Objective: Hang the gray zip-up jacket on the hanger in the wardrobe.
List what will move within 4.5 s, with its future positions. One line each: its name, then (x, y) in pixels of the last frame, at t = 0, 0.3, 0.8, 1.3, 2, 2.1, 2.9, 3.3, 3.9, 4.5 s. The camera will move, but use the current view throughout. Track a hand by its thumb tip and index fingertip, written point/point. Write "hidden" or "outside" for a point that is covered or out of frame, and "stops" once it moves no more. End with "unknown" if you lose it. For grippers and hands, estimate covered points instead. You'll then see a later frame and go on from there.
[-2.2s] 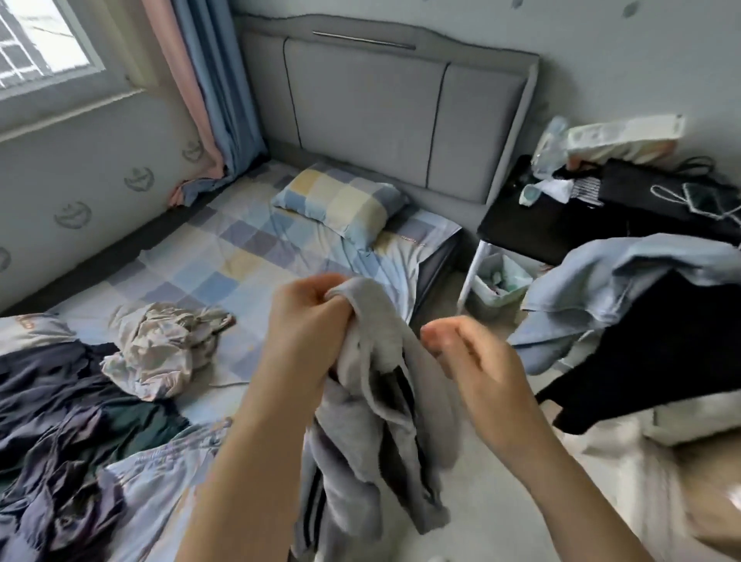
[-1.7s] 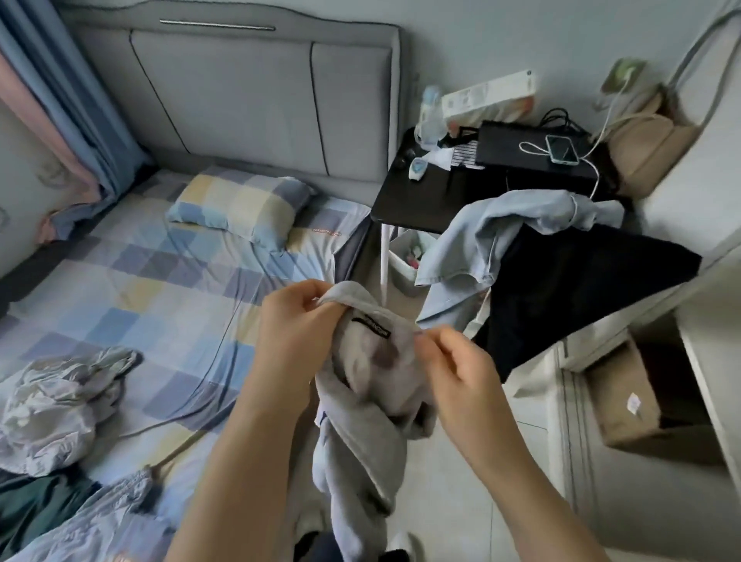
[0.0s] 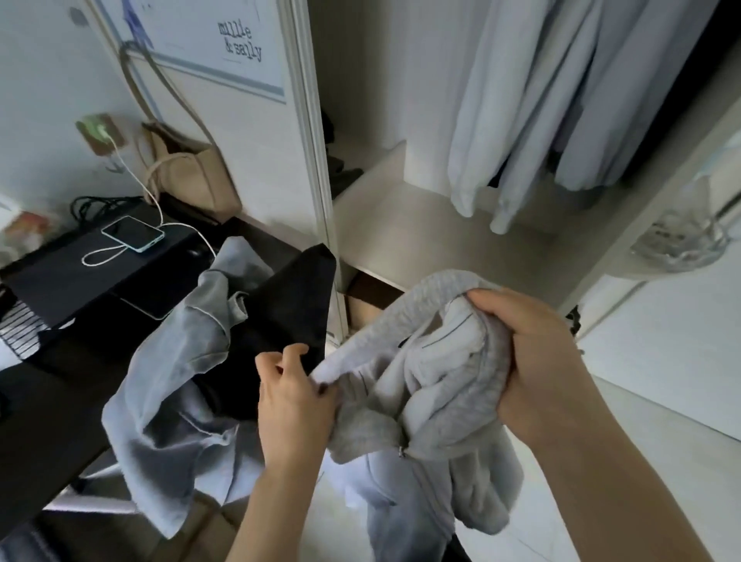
gray zip-up jacket with navy stripes: (419, 400) (460, 260) (464, 76) outside outside outside outside outside (372, 32) (390, 25)
left hand: (333, 383)/(304, 355) (388, 256)/(396, 268) outside/(428, 1) outside outside outside outside outside outside outside
right hand: (461, 289)/(455, 294) (513, 138)/(503, 160) outside outside outside outside outside outside outside outside

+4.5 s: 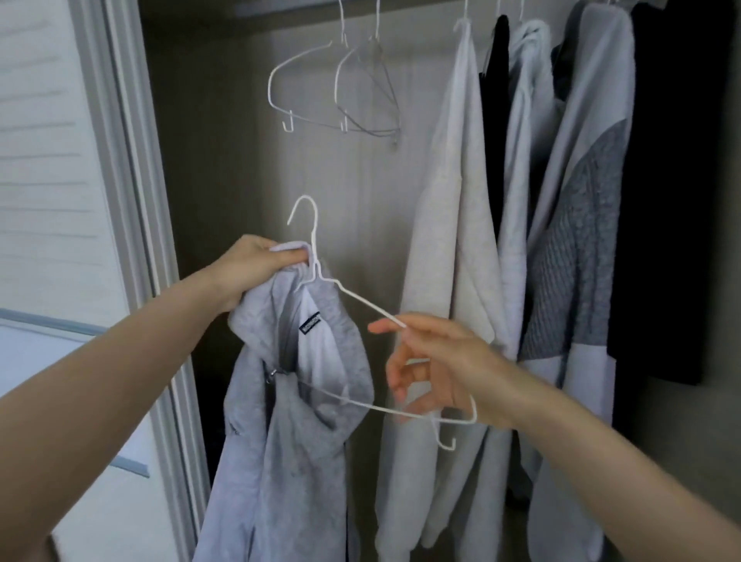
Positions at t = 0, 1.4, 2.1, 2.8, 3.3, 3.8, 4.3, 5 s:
gray zip-up jacket with navy stripes: (289, 417) (352, 408) (356, 397) (391, 337) (409, 264) (336, 217) (335, 214) (362, 259)
white wire hanger: (353, 342) (333, 266) (352, 260) (357, 171) (423, 36) outside outside (427, 20)
left hand: (308, 258)/(301, 272) (306, 212)/(273, 254) (272, 253)/(252, 282) (326, 196)/(328, 212) (396, 123)/(417, 139) (363, 168)/(348, 90) (335, 152)/(339, 153) (365, 230)/(359, 240)
right hand: (396, 334)/(372, 332) (469, 330)/(463, 321) (413, 312)/(432, 258) (422, 162)/(403, 188) (397, 57)/(396, 90) outside (366, 15)/(376, 18) (353, 172)/(377, 104)

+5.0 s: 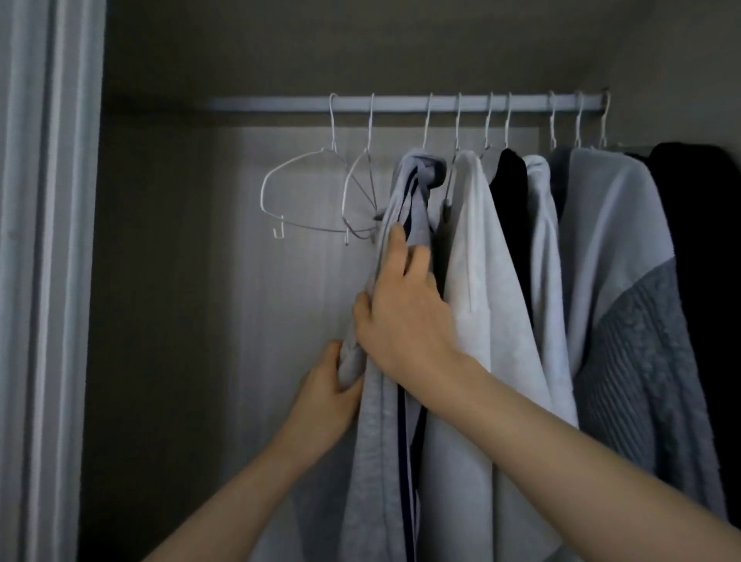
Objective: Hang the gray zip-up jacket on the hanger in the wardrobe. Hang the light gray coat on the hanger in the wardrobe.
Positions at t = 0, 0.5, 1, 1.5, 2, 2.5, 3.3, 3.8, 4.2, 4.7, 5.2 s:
gray zip-up jacket with navy stripes: (376, 406) (364, 458) outside stops
left hand: (373, 361)/(362, 372) (312, 506)/(300, 499) unknown
right hand: (365, 293)/(399, 221) (383, 449)/(408, 357) unknown

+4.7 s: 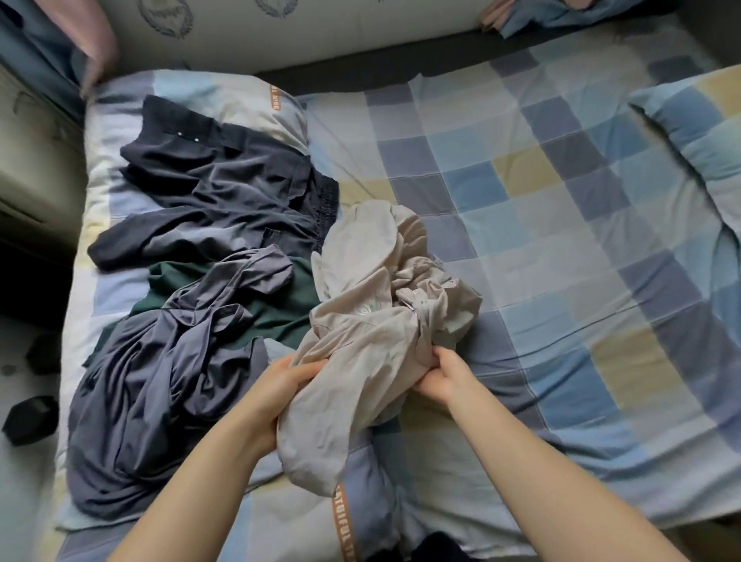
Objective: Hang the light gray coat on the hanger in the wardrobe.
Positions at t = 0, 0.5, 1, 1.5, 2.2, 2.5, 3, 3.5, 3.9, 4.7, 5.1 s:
light gray hooded coat: (370, 330) (427, 426) outside outside outside outside hidden hidden hidden hidden hidden
left hand: (337, 371)/(345, 360) (339, 535)/(326, 513) unknown
right hand: (427, 343)/(408, 345) outside/(608, 471) unknown

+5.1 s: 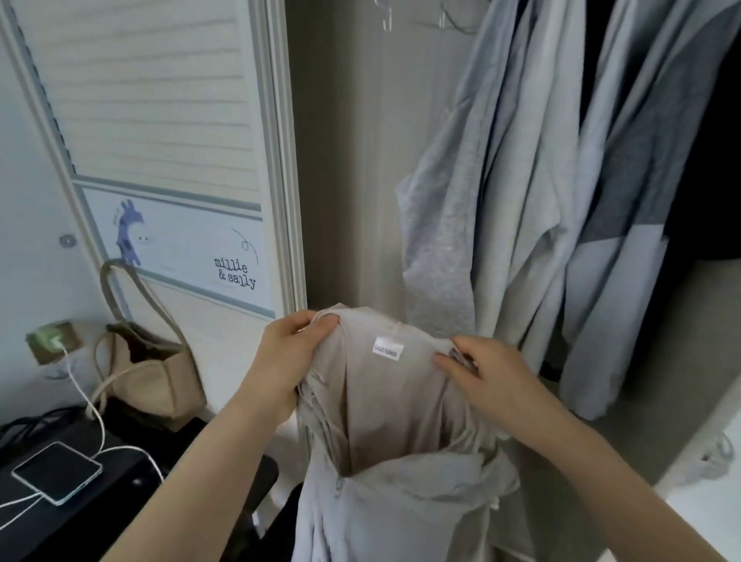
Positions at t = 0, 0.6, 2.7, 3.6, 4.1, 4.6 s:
light gray hooded coat: (394, 452) (367, 269) (346, 190) (343, 279) (343, 343) (466, 331)
white wire hanger: (457, 17) (457, 17) outside outside (613, 171) (626, 230)
left hand: (335, 315)/(342, 323) (325, 128)/(323, 141) (335, 92)/(338, 106) (326, 127)/(325, 148) (352, 193)/(343, 201) (499, 122)/(513, 141)
right hand: (431, 355)/(467, 375) (411, 161)/(411, 179) outside (541, 31)/(510, 62) outside/(726, 209) (683, 273)/(629, 306)

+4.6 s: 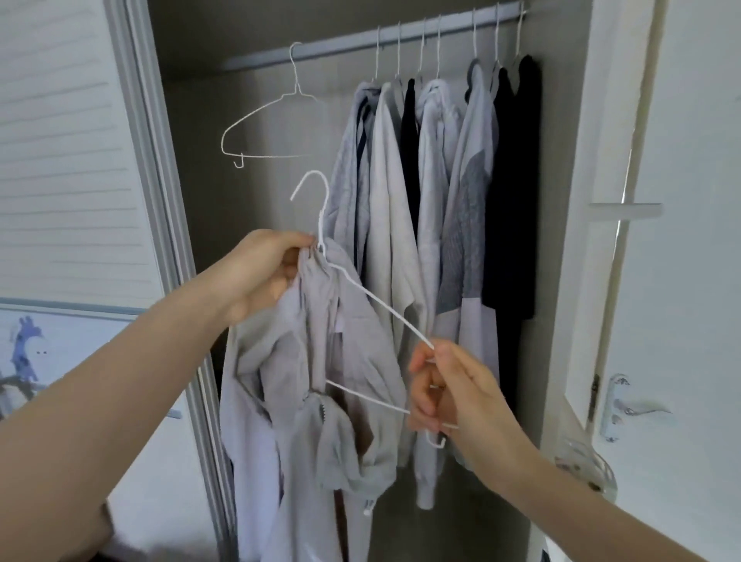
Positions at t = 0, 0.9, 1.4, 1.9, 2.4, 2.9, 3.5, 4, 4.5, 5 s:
light gray hooded coat: (310, 411) (283, 408) (277, 447) (339, 454) (316, 455) (243, 423) (234, 441) (261, 438) (269, 416) (281, 346)
white wire hanger: (353, 330) (350, 303) (282, 311) (333, 293) (303, 284) (225, 242) (261, 305) (240, 289) (234, 265) (227, 178)
left hand: (316, 244)/(331, 255) (308, 212)/(305, 238) (269, 269)/(267, 284) (285, 298)/(250, 319) (261, 286)/(245, 299) (126, 235)/(103, 274) (192, 295)/(198, 296) (155, 276)/(145, 316) (189, 244)/(186, 284) (215, 185)/(208, 229)
right hand: (431, 347)/(408, 375) (388, 377)/(348, 397) (407, 389)/(387, 393) (405, 301)/(386, 304) (330, 290)/(305, 294) (395, 252)/(388, 255) (335, 223)/(352, 243) (338, 267)/(349, 269) (345, 262)/(341, 289) (365, 182)/(342, 204)

